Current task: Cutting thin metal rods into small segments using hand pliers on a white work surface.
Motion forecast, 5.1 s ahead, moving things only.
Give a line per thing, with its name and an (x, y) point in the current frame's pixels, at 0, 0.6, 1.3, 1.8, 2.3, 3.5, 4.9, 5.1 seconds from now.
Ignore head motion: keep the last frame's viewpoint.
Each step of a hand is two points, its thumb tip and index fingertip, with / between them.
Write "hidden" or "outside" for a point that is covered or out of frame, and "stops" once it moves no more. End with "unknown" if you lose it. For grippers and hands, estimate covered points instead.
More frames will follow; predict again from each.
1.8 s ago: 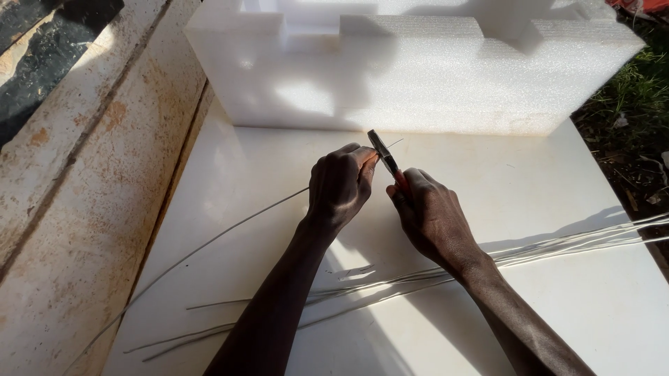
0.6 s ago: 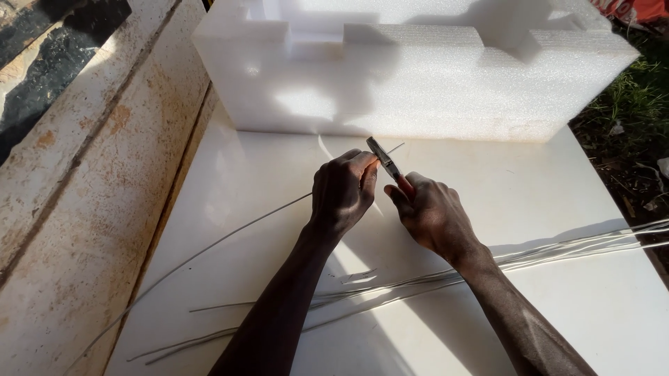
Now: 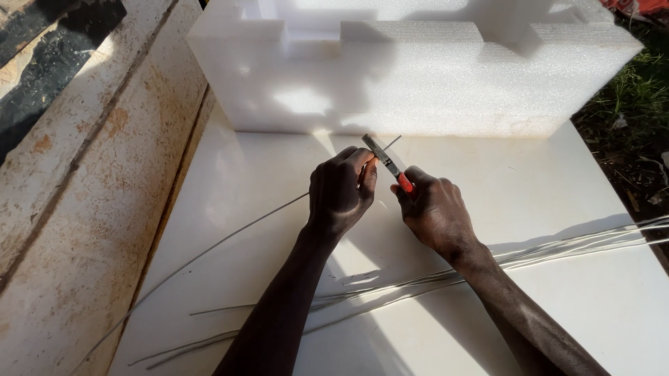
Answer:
red-handled pliers: (393, 168) (410, 164) (407, 190) (411, 194) (407, 195) (416, 182) (396, 177) (394, 176)
long thin metal rod: (219, 241) (220, 238) (225, 238) (230, 243) (226, 242) (228, 257) (260, 265) (257, 264)
short metal rod segment: hidden hidden hidden hidden (389, 161) (378, 177) stops
left hand: (370, 164)/(375, 165) (366, 159)/(371, 161) (370, 159)/(373, 166) (370, 166)/(376, 167) (364, 165)/(369, 166) (352, 164)/(355, 165) (372, 173)/(376, 176) (371, 172)/(376, 172)
right hand: (398, 189)/(406, 193) (415, 190)/(426, 210) (419, 187)/(419, 215) (418, 196)/(416, 219) (404, 207)/(406, 229) (433, 188)/(408, 201) (401, 202)/(410, 214) (398, 202)/(406, 211)

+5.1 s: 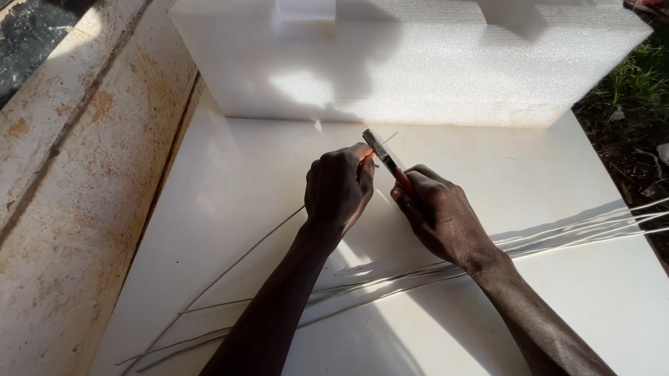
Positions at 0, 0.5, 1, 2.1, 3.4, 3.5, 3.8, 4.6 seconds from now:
red-handled pliers: (390, 164) (390, 163) (391, 163) (393, 161) (402, 177) (402, 182) (399, 170) (392, 182)
long thin metal rod: (248, 254) (246, 253) (245, 252) (245, 254) (237, 251) (238, 251) (240, 254) (231, 253)
left hand: (366, 159)/(372, 160) (364, 157)/(372, 157) (364, 155)/(371, 155) (369, 158)/(374, 158) (362, 154)/(365, 153) (361, 152)/(364, 152) (361, 157)/(365, 154) (338, 151)/(339, 143)
right hand: (394, 190)/(402, 201) (398, 185)/(405, 195) (389, 185)/(404, 173) (399, 180)/(404, 182) (402, 183)/(412, 211) (409, 178)/(411, 208) (401, 192)/(419, 200) (397, 196)/(409, 216)

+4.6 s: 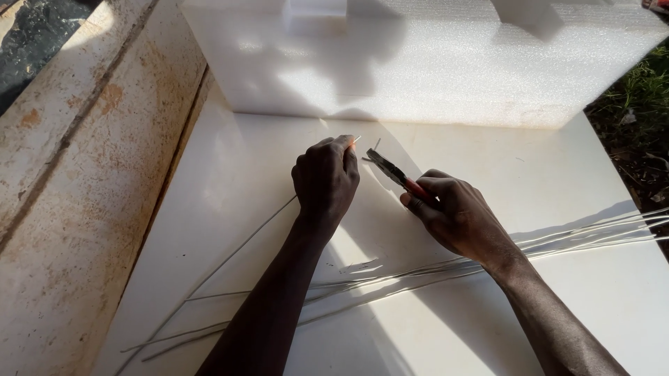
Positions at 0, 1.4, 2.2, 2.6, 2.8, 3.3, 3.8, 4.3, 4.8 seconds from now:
red-handled pliers: (401, 180) (419, 171) (403, 168) (402, 164) (402, 162) (402, 163) (404, 163) stops
long thin metal rod: (238, 248) (245, 250) (255, 252) stops
short metal rod segment: (376, 146) (378, 171) stops
left hand: (348, 148)/(348, 140) (361, 154)/(366, 150) (378, 161)/(384, 164) (379, 159)/(384, 165) (379, 159)/(385, 160) stops
right hand: (406, 195)/(418, 215) (423, 186)/(428, 207) (406, 186)/(414, 203) (406, 186)/(416, 197) (411, 186)/(419, 198) (411, 188)/(418, 196) (402, 181)/(419, 195) (411, 176)/(418, 186) (410, 181)/(426, 198)

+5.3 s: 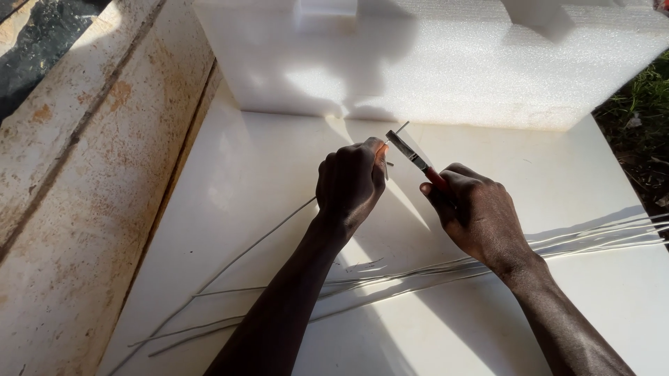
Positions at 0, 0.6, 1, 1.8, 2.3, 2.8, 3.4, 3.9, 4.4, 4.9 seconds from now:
red-handled pliers: (419, 163) (417, 167) (419, 176) (433, 173) (438, 164) (430, 162) (421, 173) (415, 172) (413, 170) (412, 164)
short metal rod segment: hidden hidden (398, 149) (397, 173) stops
left hand: (378, 153)/(381, 152) (379, 155)/(382, 155) (366, 151)/(371, 145) (366, 161)/(366, 157) (369, 163)/(372, 156) (372, 166)/(374, 169) (370, 154)/(374, 147) (387, 160)/(392, 158) stops
right hand: (428, 187)/(436, 204) (424, 190)/(432, 203) (424, 182)/(421, 210) (442, 170)/(421, 195) (440, 169)/(424, 193) (428, 171)/(416, 196) (420, 191)/(430, 215) (416, 192)/(419, 212) (415, 193)/(420, 212) (413, 183)/(425, 192)

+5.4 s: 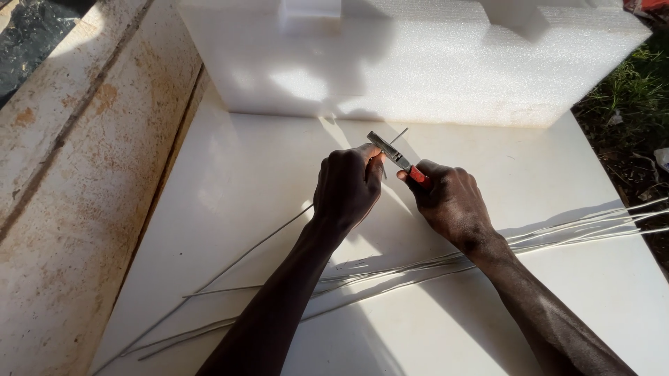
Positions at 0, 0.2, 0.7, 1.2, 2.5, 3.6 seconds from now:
red-handled pliers: (402, 163) (403, 165) (408, 163) (410, 175) (401, 187) (437, 163)
left hand: (378, 158)/(382, 157) (377, 158)/(383, 157) (375, 159)/(375, 161) (368, 150)/(371, 154) (353, 156)/(356, 149) (354, 165)/(351, 177)
right hand: (409, 179)/(415, 187) (406, 183)/(425, 176) (414, 185)/(424, 203) (415, 183)/(424, 214) (409, 184)/(400, 216) (440, 162)/(419, 180)

